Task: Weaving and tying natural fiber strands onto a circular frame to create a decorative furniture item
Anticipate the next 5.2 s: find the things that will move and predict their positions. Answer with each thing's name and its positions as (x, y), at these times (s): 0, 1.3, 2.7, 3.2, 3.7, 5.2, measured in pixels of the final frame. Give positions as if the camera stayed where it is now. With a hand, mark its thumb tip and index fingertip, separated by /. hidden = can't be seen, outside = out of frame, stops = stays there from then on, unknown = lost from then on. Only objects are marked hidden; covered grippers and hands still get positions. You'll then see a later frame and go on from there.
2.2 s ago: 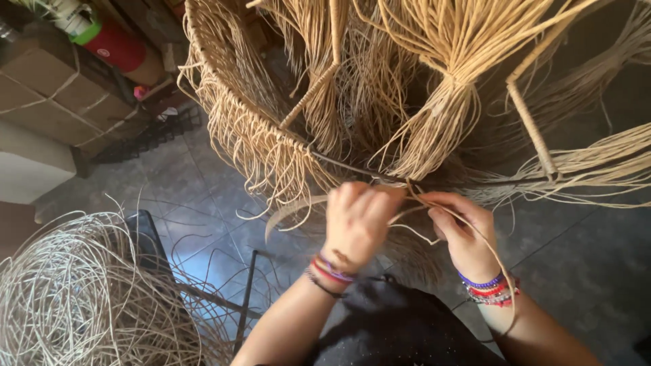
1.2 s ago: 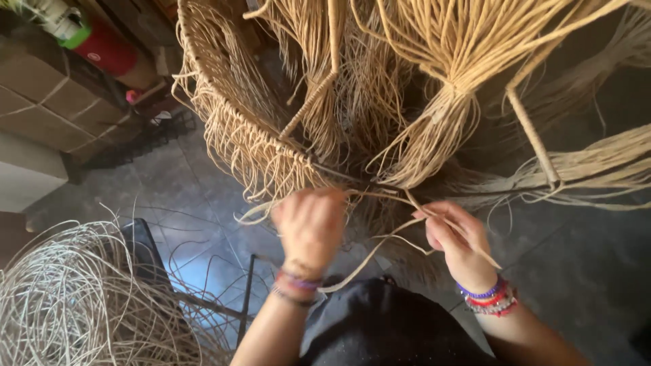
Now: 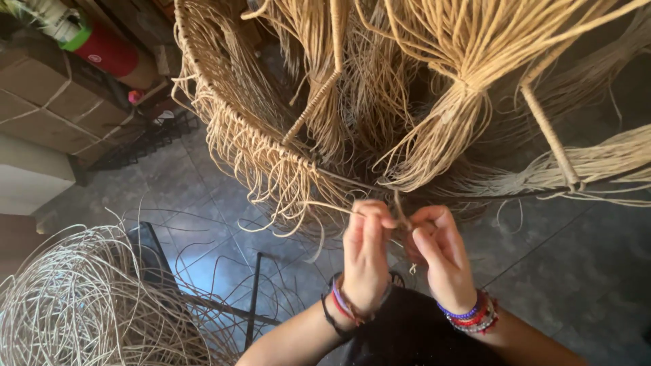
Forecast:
tan fiber strand: (398, 206) (371, 193) hidden hidden hidden hidden
tan fiber strand: hidden hidden hidden hidden (120, 328) (144, 351)
left hand: (372, 215)/(392, 218) (366, 203)/(360, 221) (203, 275)/(232, 266) outside/(113, 365) outside/(144, 349) outside/(56, 365)
right hand: (415, 230)/(412, 223) (378, 246)/(369, 237) (280, 298)/(259, 298) (141, 359)/(113, 354) (135, 337)/(121, 339) (182, 327)/(194, 333)

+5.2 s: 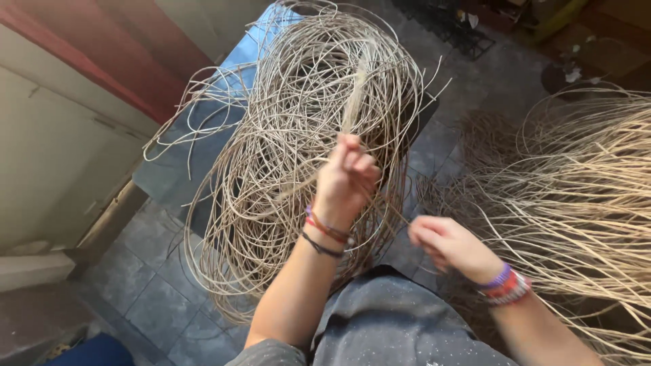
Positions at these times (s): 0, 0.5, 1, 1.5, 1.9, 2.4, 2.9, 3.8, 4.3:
tan fiber strand: (392, 208) (401, 186) (410, 197) (398, 190) (407, 193) (391, 185) (412, 200) (401, 193) (414, 196)
left hand: (342, 138)/(359, 140) (394, 165)/(405, 177) (339, 138)/(351, 147) (361, 147)/(379, 167) (342, 142)/(358, 149) (364, 173)/(380, 179) (313, 153)/(329, 152) (343, 148)/(360, 162) (367, 165)/(382, 174)
right hand: (414, 227)/(414, 241) (414, 192)/(397, 193) (443, 220)/(441, 229) (408, 202)/(396, 196) (429, 208)/(418, 214) (401, 188)/(392, 197) (445, 201)/(438, 207) (419, 201)/(409, 202) (433, 205)/(421, 216)

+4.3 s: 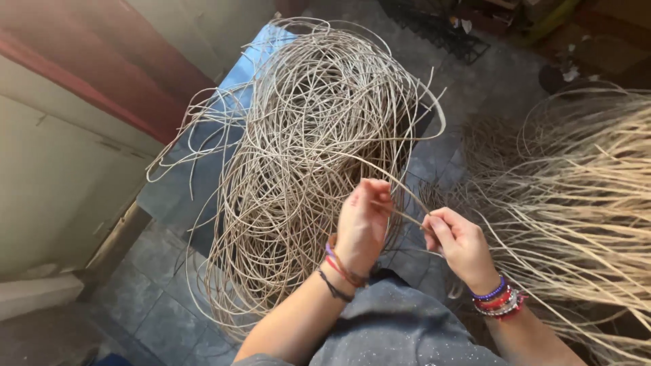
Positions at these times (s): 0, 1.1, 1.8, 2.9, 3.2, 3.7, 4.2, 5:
tan fiber strand: (412, 210) (443, 269) (416, 262) (434, 255) (457, 282) (527, 356) outside outside
left hand: (364, 182)/(379, 190) (398, 206)/(419, 198) (362, 198)/(381, 194) (378, 208)/(391, 206) (447, 258)/(459, 247) (533, 339)/(549, 346) outside outside
right hand: (432, 218)/(420, 229) (464, 295)/(446, 299) (434, 281)/(427, 296) (449, 288)/(443, 300) (462, 300)/(452, 305) outside outside outside

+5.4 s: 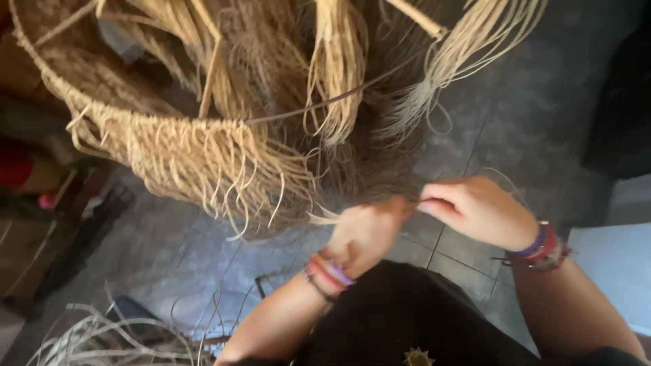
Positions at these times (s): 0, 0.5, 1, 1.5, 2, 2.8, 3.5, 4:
tan fiber strand: (415, 202) (417, 213) (401, 207) (375, 209) (350, 209) (342, 161) (358, 123) (320, 112)
left hand: (390, 205)/(388, 216) (426, 229)/(406, 194) (411, 230)/(397, 191) (393, 230)/(371, 195) (362, 223)/(348, 187) (295, 179)/(301, 183) (303, 169)/(283, 143) (339, 121)/(320, 110)
right hand: (427, 205)/(425, 207) (429, 217)/(424, 213) (414, 212)/(402, 201) (390, 213)/(377, 207) (355, 213)/(366, 213) (395, 149)/(376, 147) (383, 101)/(377, 102) (329, 95)/(326, 86)

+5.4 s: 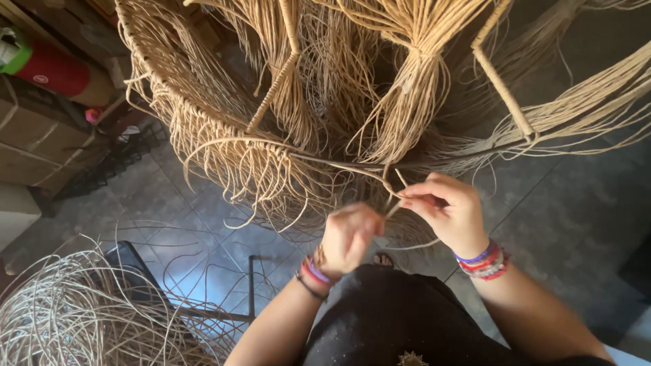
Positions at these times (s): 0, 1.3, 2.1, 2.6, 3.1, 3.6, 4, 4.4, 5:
tan fiber strand: (392, 186) (384, 185) (380, 185) (379, 181) (372, 179) (373, 180) (370, 186) (366, 191) (356, 177)
left hand: (372, 228)/(377, 230) (394, 208)/(400, 231) (385, 246)/(378, 249) (377, 225)/(367, 239) (385, 216)/(385, 225) (364, 223)/(359, 233) (352, 223)/(350, 198) (324, 151)/(348, 185) (300, 99)/(306, 137)
right hand: (397, 202)/(400, 194) (403, 204)/(390, 191) (393, 198)/(381, 188) (390, 198)/(378, 189) (387, 197)/(377, 189) (386, 198)/(375, 189) (376, 204)/(373, 198) (378, 200)/(378, 192) (374, 206)/(362, 208)

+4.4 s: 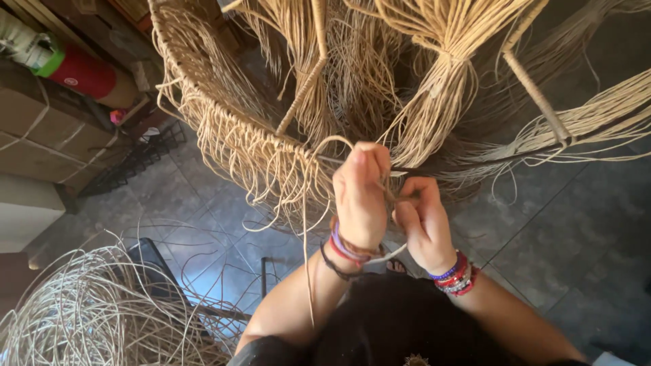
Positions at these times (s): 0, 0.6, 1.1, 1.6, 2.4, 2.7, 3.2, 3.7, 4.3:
tan fiber strand: (392, 195) (382, 181) (368, 184) (378, 191) hidden hidden hidden hidden hidden
tan fiber strand: hidden hidden hidden hidden hidden hidden outside outside (181, 362)
left hand: (354, 155)/(376, 189) (330, 103)/(334, 141) (341, 176)/(349, 181) (338, 214)/(346, 245) (277, 246)/(280, 248) (170, 333)/(184, 328) outside outside (200, 361)/(219, 350)
right hand: (402, 205)/(401, 197) (397, 211)/(385, 212) (381, 225)/(367, 215) (397, 178)/(396, 171) (312, 261)/(289, 254) (221, 343)/(195, 348) (172, 358)/(159, 360) (182, 364)/outside (183, 361)/(176, 365)

